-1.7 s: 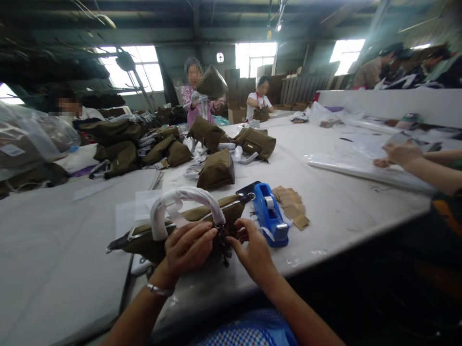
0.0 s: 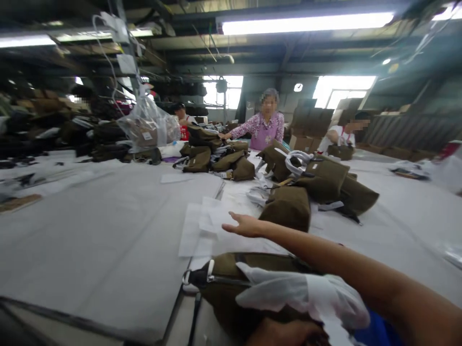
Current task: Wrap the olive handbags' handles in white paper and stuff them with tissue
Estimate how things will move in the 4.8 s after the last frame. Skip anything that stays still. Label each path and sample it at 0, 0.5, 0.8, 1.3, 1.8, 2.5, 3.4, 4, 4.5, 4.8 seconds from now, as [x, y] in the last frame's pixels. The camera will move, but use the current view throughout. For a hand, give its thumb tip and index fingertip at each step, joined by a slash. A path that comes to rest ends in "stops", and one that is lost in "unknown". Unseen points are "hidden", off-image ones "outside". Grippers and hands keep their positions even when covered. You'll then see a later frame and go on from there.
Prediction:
olive handbag with white-wrapped handles: [267, 293] [271, 295] [273, 297] [278, 299] [284, 304] [278, 294] [271, 295] [266, 286] [271, 296] [272, 294]
white wrapping paper sheet: [220, 219] [256, 260] [296, 305] outside outside outside outside outside outside outside

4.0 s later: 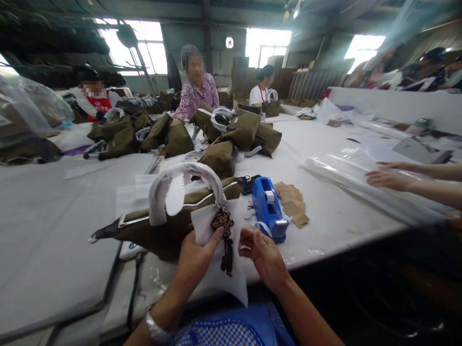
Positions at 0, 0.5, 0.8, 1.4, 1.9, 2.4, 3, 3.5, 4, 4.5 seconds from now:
white wrapping paper sheet: [220, 250] [218, 246] [212, 253] [209, 255] [209, 260] [208, 260] [204, 273] [204, 268] [204, 259] [204, 253]
left hand: [223, 229]/[220, 225] [219, 230]/[218, 221] [217, 231]/[218, 218] [213, 229]/[204, 221] [212, 234]/[207, 225] [206, 235]/[214, 223] [205, 238]/[205, 228] [218, 236]/[216, 229] [219, 238]/[215, 232] [216, 237]/[213, 228]
right hand: [251, 232]/[239, 230] [220, 235]/[226, 237] [225, 226]/[223, 230] [213, 230]/[223, 241] [219, 226]/[224, 242] [218, 226]/[224, 241] [216, 226]/[219, 241] [218, 218]/[227, 233] [283, 210]/[282, 210] [282, 210]/[280, 211]

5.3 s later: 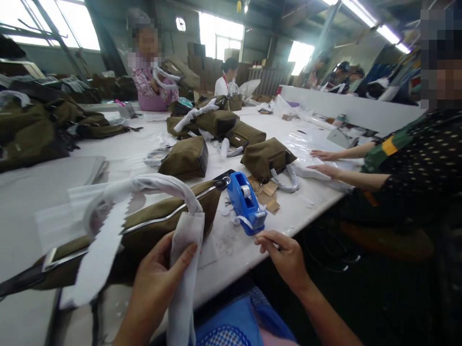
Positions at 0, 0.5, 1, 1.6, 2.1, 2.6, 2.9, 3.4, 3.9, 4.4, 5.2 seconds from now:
olive handbag with white-wrapped handles: [130, 238] [131, 244] [134, 243] [136, 238] [138, 236] [139, 235] [136, 235] [127, 244] [125, 240] [130, 238] [142, 240]
white wrapping paper sheet: [185, 274] [181, 289] [176, 277] [184, 279] [186, 266] [185, 275] [182, 271] [182, 271] [181, 270] [183, 268] [185, 273]
left hand: [199, 245]/[191, 236] [197, 248]/[194, 234] [194, 249]/[191, 240] [197, 241]/[193, 233] [199, 236]/[191, 230] [193, 241]/[190, 231] [180, 281]/[181, 273] [180, 277]/[179, 267] [180, 273]/[180, 266] [183, 275]/[182, 268] [183, 288]/[184, 272]
right hand: [259, 238]/[256, 239] [193, 229]/[198, 239] [202, 231]/[210, 247] [202, 239]/[193, 236] [184, 290]/[184, 281] [186, 288]/[189, 301] [180, 291]/[179, 296] [257, 204]/[255, 208] [270, 222]/[268, 224] [258, 244]/[257, 245] [187, 276]/[198, 265]

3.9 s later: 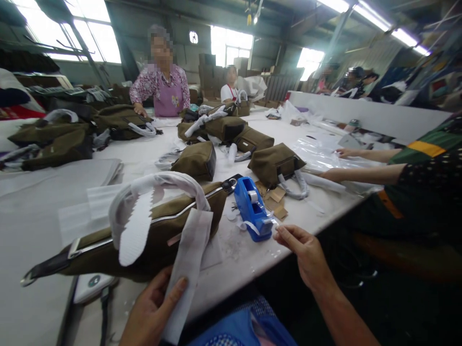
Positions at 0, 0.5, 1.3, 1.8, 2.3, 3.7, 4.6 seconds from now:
olive handbag with white-wrapped handles: [137, 238] [142, 236] [153, 239] [150, 241] [146, 238] [150, 235] [147, 241]
white wrapping paper sheet: [188, 271] [190, 271] [191, 278] [193, 274] [191, 277] [194, 278] [201, 275]
left hand: [187, 274]/[187, 267] [190, 276]/[189, 269] [190, 289]/[191, 274] [192, 286]/[182, 266] [190, 285]/[180, 264] [196, 285]/[184, 261] [205, 283]/[192, 263]
right hand: [277, 228]/[276, 230] [265, 250]/[264, 251] [194, 278]/[205, 267] [210, 283]/[211, 255] [217, 265]/[211, 266] [209, 290]/[206, 288] [210, 263]/[203, 259]

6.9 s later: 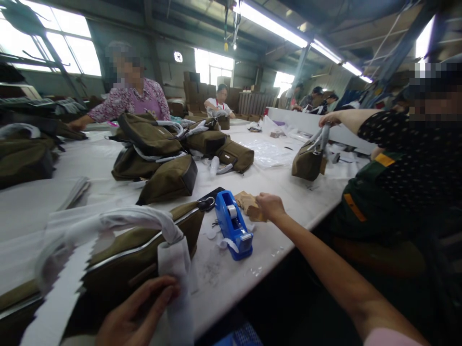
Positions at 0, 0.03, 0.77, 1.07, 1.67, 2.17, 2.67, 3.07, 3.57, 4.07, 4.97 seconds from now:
olive handbag with white-wrapped handles: [107, 273] [108, 273] [94, 309] [90, 309] [86, 311] [72, 304] [81, 289] [89, 290] [97, 287] [84, 295] [96, 287]
white wrapping paper sheet: [176, 287] [176, 286] [174, 266] [174, 266] [174, 266] [174, 266] [174, 266] [174, 266] hidden hidden hidden
brown cardboard hang tag: [254, 211] [257, 211] outside [127, 324] hidden hidden hidden hidden outside [113, 313] [120, 318]
right hand: [254, 205]/[258, 204] [257, 202]/[261, 203] [162, 298]/[164, 302] [105, 279]/[106, 288] [120, 277]/[121, 280] [116, 290]/[117, 287] [129, 284]/[114, 288] [102, 302]/[100, 294] [107, 307]/[84, 312] [127, 281]/[120, 282] [120, 288]/[108, 299]

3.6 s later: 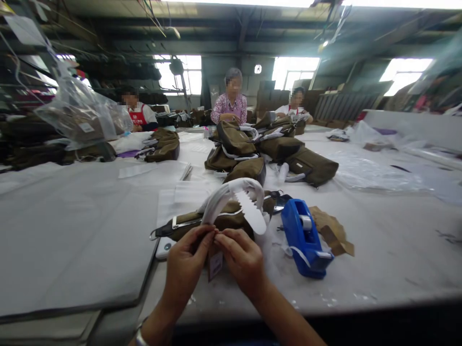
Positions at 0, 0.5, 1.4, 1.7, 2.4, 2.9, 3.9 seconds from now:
brown cardboard hang tag: [215, 262] [227, 248] [230, 254] [229, 255] [218, 253] [217, 251] hidden
left hand: [214, 234]/[214, 228] [214, 236]/[220, 232] [217, 241]/[219, 241] [218, 241]/[220, 240] [216, 240]/[216, 243] [189, 241]/[183, 226] unknown
right hand: [221, 244]/[214, 239] [233, 234]/[230, 232] [229, 236]/[224, 239] [227, 235]/[221, 240] [223, 236]/[218, 241] [261, 231]/[257, 226] [251, 176]/[254, 151]

